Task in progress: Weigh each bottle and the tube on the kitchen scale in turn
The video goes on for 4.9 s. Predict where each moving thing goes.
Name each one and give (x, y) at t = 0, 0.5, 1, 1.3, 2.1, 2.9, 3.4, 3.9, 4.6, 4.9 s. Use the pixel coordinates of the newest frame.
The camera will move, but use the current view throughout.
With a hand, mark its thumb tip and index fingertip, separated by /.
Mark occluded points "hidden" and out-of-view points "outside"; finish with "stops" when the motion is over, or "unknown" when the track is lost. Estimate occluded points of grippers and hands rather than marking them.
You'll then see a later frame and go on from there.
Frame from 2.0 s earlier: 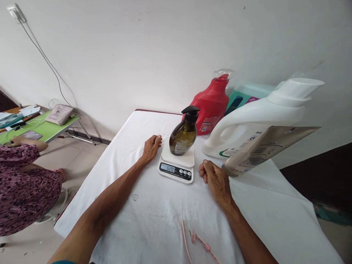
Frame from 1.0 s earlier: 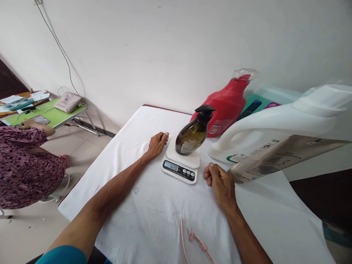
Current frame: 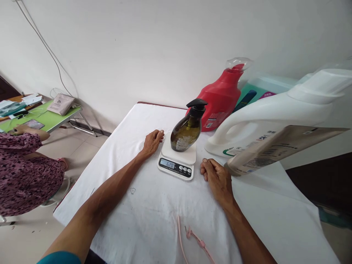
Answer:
dark olive pump bottle: (186, 131) (186, 131) (187, 130) (186, 128) (244, 164) (250, 169) stops
red detergent jug: (218, 100) (218, 100) (218, 100) (218, 100) (218, 100) (218, 100) (218, 100) (215, 97) (197, 116) (193, 117)
left hand: (163, 130)/(164, 138) (162, 127)/(164, 135) (196, 142)/(186, 122) (197, 139)/(188, 129) (254, 191)/(239, 166) (216, 122)/(204, 122) (218, 93)/(200, 103) (216, 92)/(193, 103) (192, 106)/(168, 121) (188, 109)/(165, 122)
right hand: (203, 159)/(202, 170) (204, 158)/(203, 170) (207, 157)/(206, 171) (202, 161)/(206, 172) (286, 213)/(261, 224) (201, 183)/(203, 198) (201, 184)/(205, 199) stops

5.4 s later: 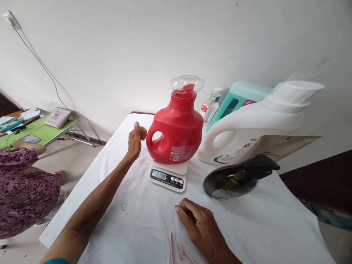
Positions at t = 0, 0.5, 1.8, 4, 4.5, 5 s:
red detergent jug: (176, 129) (176, 129) (176, 129) (140, 101) stops
left hand: (136, 122)/(146, 137) (142, 137)/(142, 152) (145, 137)/(143, 152) (132, 93)/(129, 105) (188, 111)/(175, 102) (251, 122)/(222, 133)
right hand: (177, 205)/(187, 221) (148, 214)/(156, 220) (150, 207)/(158, 215) unknown

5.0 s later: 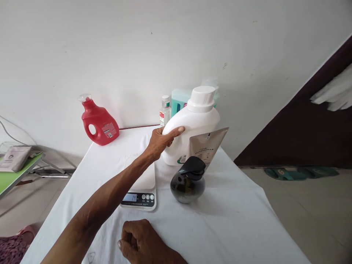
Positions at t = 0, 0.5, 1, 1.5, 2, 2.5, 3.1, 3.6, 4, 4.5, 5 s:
white detergent jug: (191, 128) (165, 117) (123, 137) (122, 145) (119, 146) stops
left hand: (183, 128)/(169, 141) (154, 111)/(143, 127) (101, 131)/(99, 146) (101, 140)/(98, 155) (82, 144)/(101, 154) (99, 161)/(106, 177) (107, 161)/(107, 175) (112, 163)/(109, 174) stops
right hand: (121, 249)/(126, 251) (122, 248)/(126, 250) (121, 245)/(127, 250) (120, 244)/(128, 249) (119, 244)/(128, 250) (117, 243)/(128, 249) (118, 243)/(128, 249) (118, 242)/(128, 250) (118, 243)/(128, 250) stops

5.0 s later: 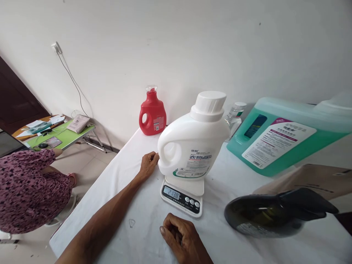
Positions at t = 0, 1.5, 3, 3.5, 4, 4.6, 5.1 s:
dark olive pump bottle: (271, 215) (271, 215) (271, 215) (271, 215) (271, 215) (274, 210) (216, 167)
white detergent jug: (194, 142) (194, 142) (188, 115) (179, 110) (176, 113) stops
left hand: (160, 154)/(155, 163) (160, 154)/(155, 163) (184, 107)/(174, 113) (180, 102)/(173, 109) (178, 105)/(167, 108) (302, 260)/(272, 209) (239, 186)/(225, 168)

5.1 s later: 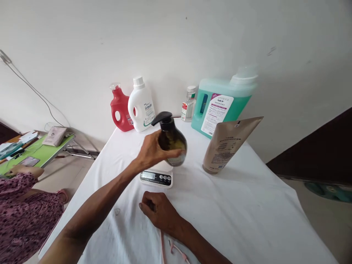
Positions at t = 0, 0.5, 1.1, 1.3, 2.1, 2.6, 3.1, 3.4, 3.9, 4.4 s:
dark olive pump bottle: (171, 143) (154, 140) (154, 139) (154, 139) (154, 139) (154, 139) (154, 139) (154, 140) (156, 138) (123, 126)
left hand: (184, 152)/(176, 142) (161, 146)/(155, 140) (136, 135)/(141, 141) (133, 140)/(138, 148) (139, 145)/(139, 150) (140, 145)/(140, 151) (138, 143)/(140, 149) (152, 151)/(145, 135) (162, 151)/(152, 144) (130, 131)/(123, 129)

